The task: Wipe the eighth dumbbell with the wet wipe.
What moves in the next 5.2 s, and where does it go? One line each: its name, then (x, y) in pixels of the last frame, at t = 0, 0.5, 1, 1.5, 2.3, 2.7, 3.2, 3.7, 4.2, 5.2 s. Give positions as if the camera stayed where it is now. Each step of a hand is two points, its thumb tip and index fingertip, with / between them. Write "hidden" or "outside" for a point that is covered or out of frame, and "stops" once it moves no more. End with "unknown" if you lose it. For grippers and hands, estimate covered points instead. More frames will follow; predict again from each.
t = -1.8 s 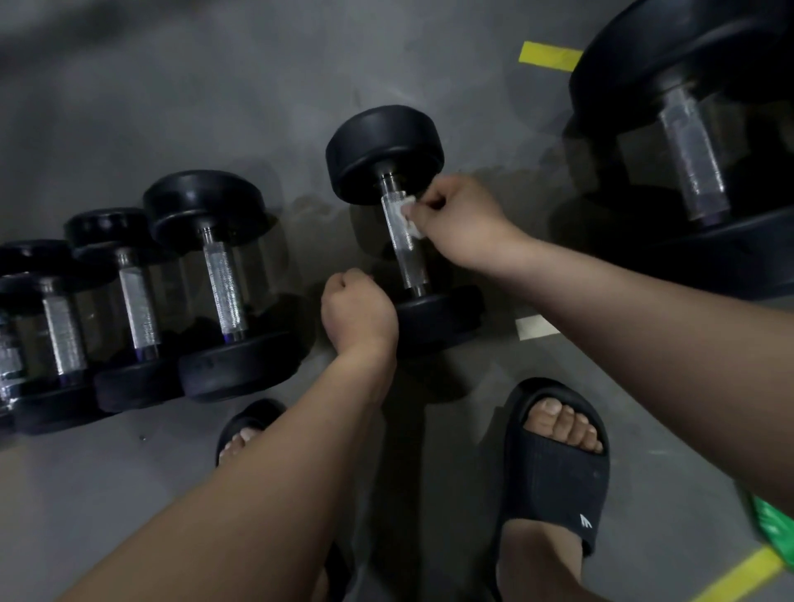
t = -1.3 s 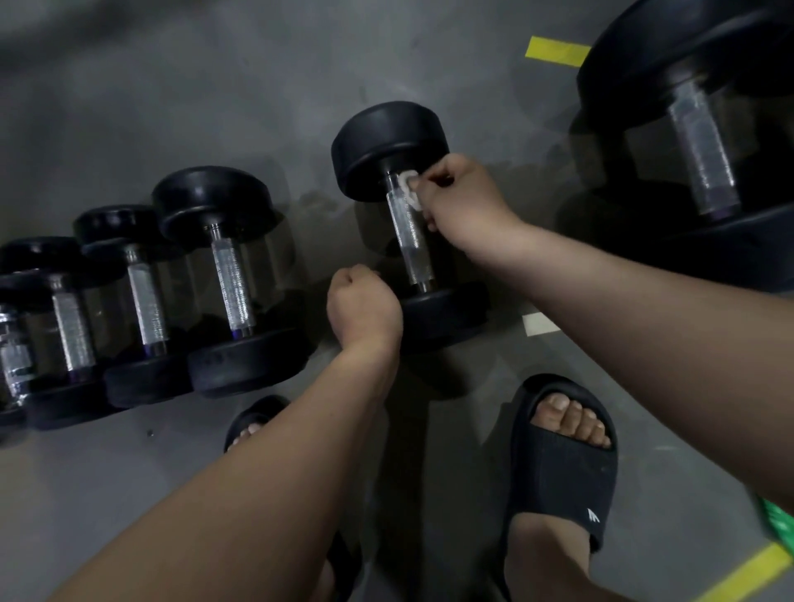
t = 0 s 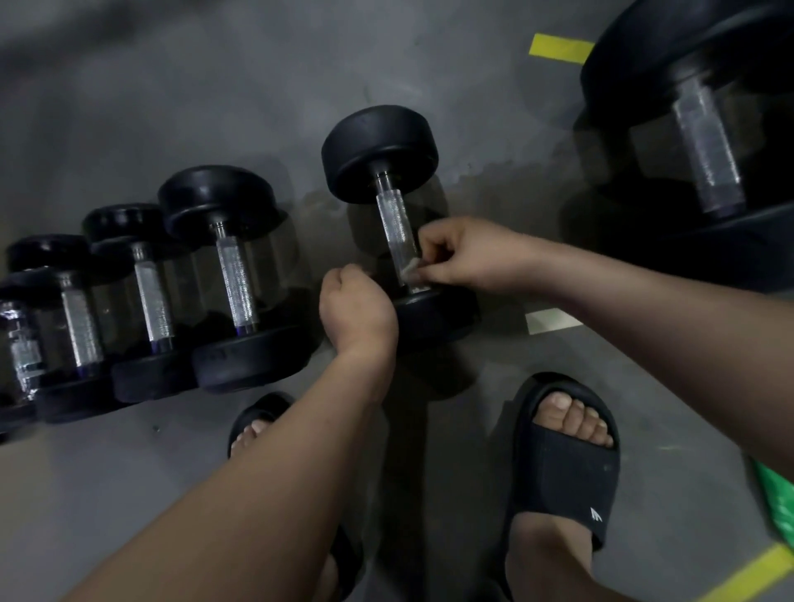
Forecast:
white wet wipe: (411, 269) (403, 262) (401, 275) (410, 273) (366, 284) (347, 249) (367, 272) (360, 240) (352, 201) (369, 285)
black dumbbell with chrome handle: (398, 231) (392, 231) (390, 233) (378, 243) (356, 241) stops
left hand: (348, 274)/(367, 274) (339, 275)/(359, 275) (333, 278)/(356, 279) (308, 265)/(330, 273) (292, 271)/(313, 266) (309, 267)/(329, 271) (310, 265)/(329, 266) (313, 263)/(333, 271) stops
right hand: (409, 278)/(438, 268) (399, 256)/(421, 248) (397, 288)/(430, 271) (420, 272)/(407, 267) (365, 280)/(379, 273) (351, 242)/(348, 238) (381, 278)/(384, 272) (369, 246)/(360, 239) (355, 205)/(350, 210) (395, 279)/(369, 283)

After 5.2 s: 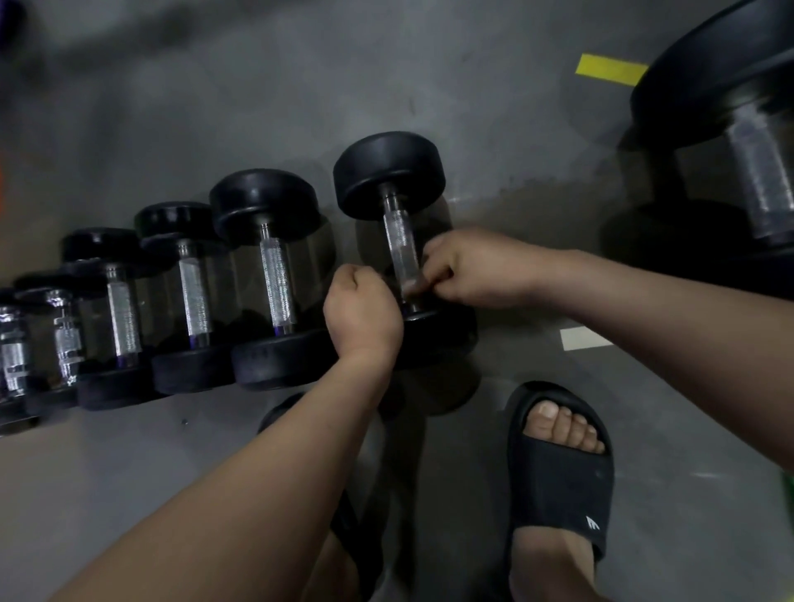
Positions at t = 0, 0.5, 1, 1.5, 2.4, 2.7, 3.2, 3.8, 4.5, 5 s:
white wet wipe: (409, 293) (418, 288) (406, 292) (382, 293) (375, 239) (375, 226) (375, 229) (388, 300) (374, 238) (381, 262)
black dumbbell with chrome handle: (402, 248) (401, 249) (396, 249) (375, 256) stops
left hand: (359, 274)/(379, 277) (359, 271)/(379, 278) (365, 263)/(377, 280) (333, 282)/(332, 298) (342, 281)/(340, 303) (344, 282)/(342, 302) (343, 282)/(341, 303) (341, 282)/(340, 305) (343, 286)/(341, 305) (336, 278)/(336, 279)
right hand: (435, 288)/(409, 291) (439, 278)/(422, 282) (418, 287)/(409, 284) (386, 297)/(389, 290) (380, 240)/(375, 238) (384, 222)/(373, 219) (379, 227)/(377, 226) (403, 305)/(403, 301) (381, 244)/(376, 239) (385, 264)/(386, 256)

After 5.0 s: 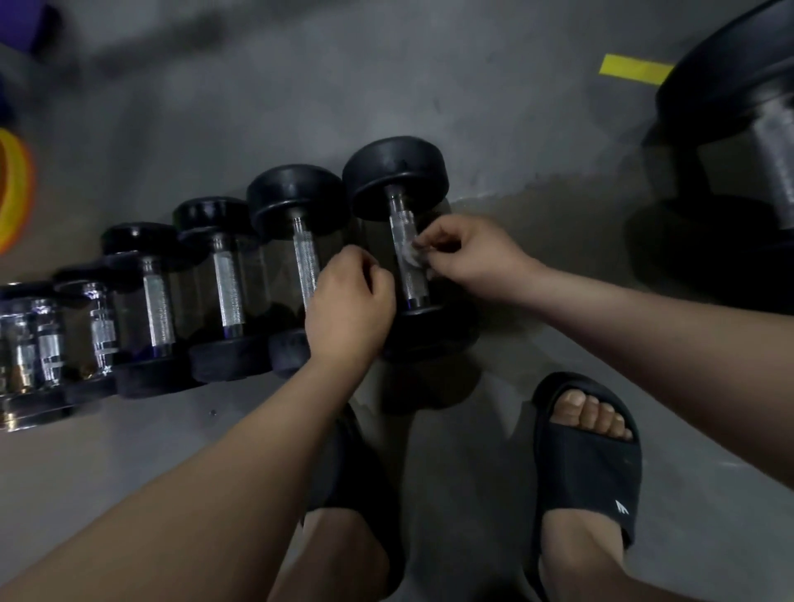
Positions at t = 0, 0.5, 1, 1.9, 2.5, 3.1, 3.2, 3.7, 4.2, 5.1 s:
white wet wipe: (414, 253) (414, 260) (409, 261) (402, 257) (414, 236) (418, 223) (416, 208) (401, 210) (363, 229) (380, 212)
left hand: (372, 268)/(371, 269) (401, 252)/(403, 242) (391, 251)/(394, 241) (400, 246)/(388, 256) (425, 227)/(406, 241) (428, 221)/(414, 228) (422, 204)/(410, 214) (409, 211)/(410, 214) (365, 214)/(363, 231) (395, 219)/(400, 220)
right hand: (418, 255)/(419, 247) (426, 252)/(434, 246) (422, 259)/(421, 252) (442, 281)/(460, 296) (444, 279)/(455, 290) stops

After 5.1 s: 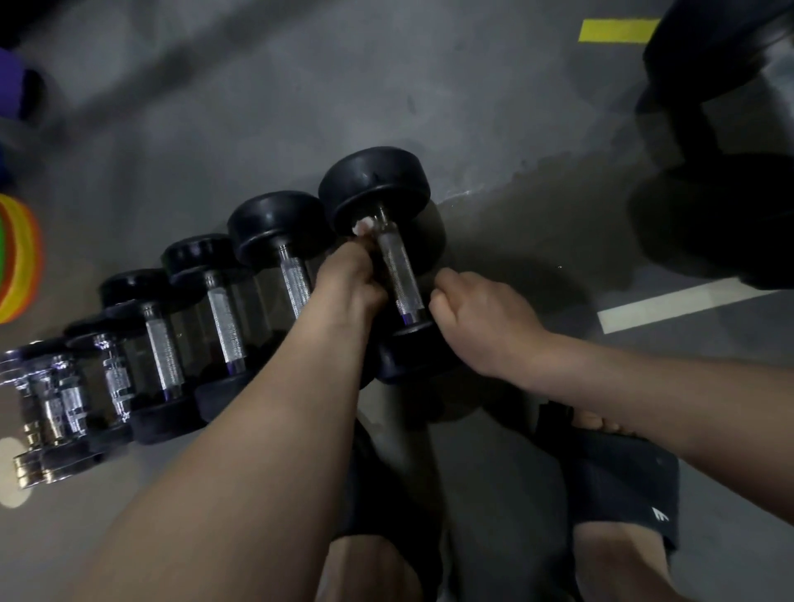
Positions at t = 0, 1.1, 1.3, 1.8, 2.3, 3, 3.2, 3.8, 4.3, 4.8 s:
white wet wipe: (363, 227) (388, 242) (374, 256) (395, 264) (398, 255) (392, 235) (389, 242) (393, 258) (408, 276) (418, 292)
left hand: (380, 233)/(385, 233) (390, 240)/(379, 249) (366, 259)/(372, 249) (395, 267)/(382, 258) (393, 257)/(389, 252) (388, 237)/(395, 226) (391, 243)/(394, 261) (400, 255)/(394, 256) (413, 272)/(408, 279) (425, 293)/(415, 292)
right hand: (433, 290)/(442, 300) (436, 292)/(446, 301) (437, 293)/(447, 299) (434, 292)/(445, 298) (422, 334)/(444, 311) (424, 335)/(446, 313) stops

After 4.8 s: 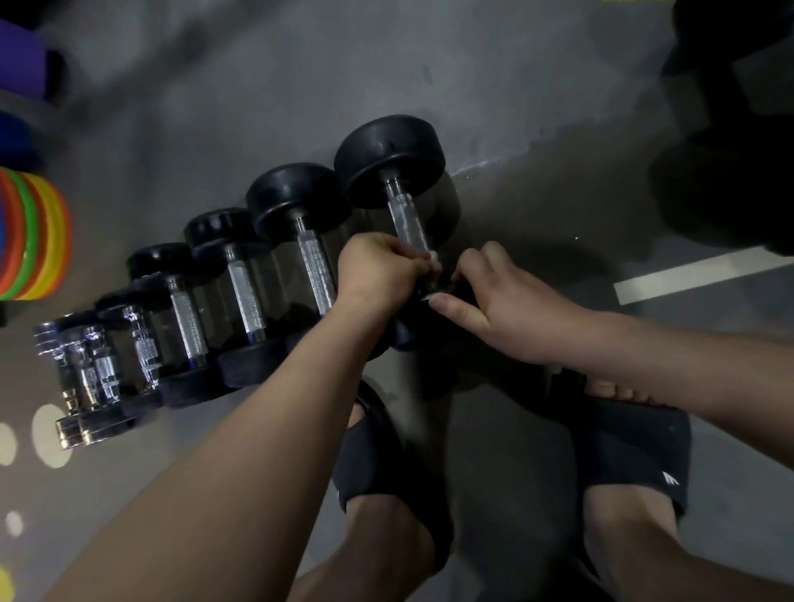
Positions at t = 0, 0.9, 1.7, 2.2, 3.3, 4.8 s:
white wet wipe: (432, 262) (390, 213) (417, 278) (437, 276) (439, 272) (405, 206)
left hand: (439, 262)/(429, 262) (399, 221)/(394, 215) (413, 289)/(400, 287) (443, 272)/(430, 275) (383, 263)/(384, 279) (391, 261)/(385, 281)
right hand: (435, 302)/(462, 285) (437, 302)/(461, 284) (437, 302)/(460, 285) (444, 301)/(460, 284) (438, 268)/(441, 262) (395, 204)/(405, 203)

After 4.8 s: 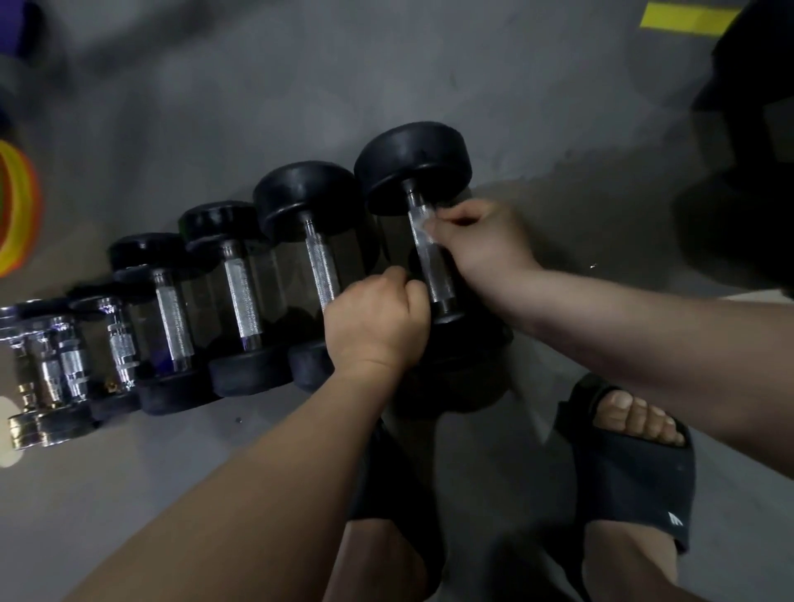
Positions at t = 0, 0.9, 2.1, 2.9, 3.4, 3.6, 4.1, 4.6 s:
white wet wipe: (429, 220) (453, 254) (416, 242) (443, 235) (437, 231) (442, 225) (418, 211) (449, 265)
right hand: (420, 216)/(430, 216) (453, 264)/(452, 266) (418, 247)/(403, 238) (442, 236)/(434, 232) (431, 237)/(438, 237) (434, 233)/(445, 214) (420, 200)/(428, 209) (446, 267)/(459, 274)

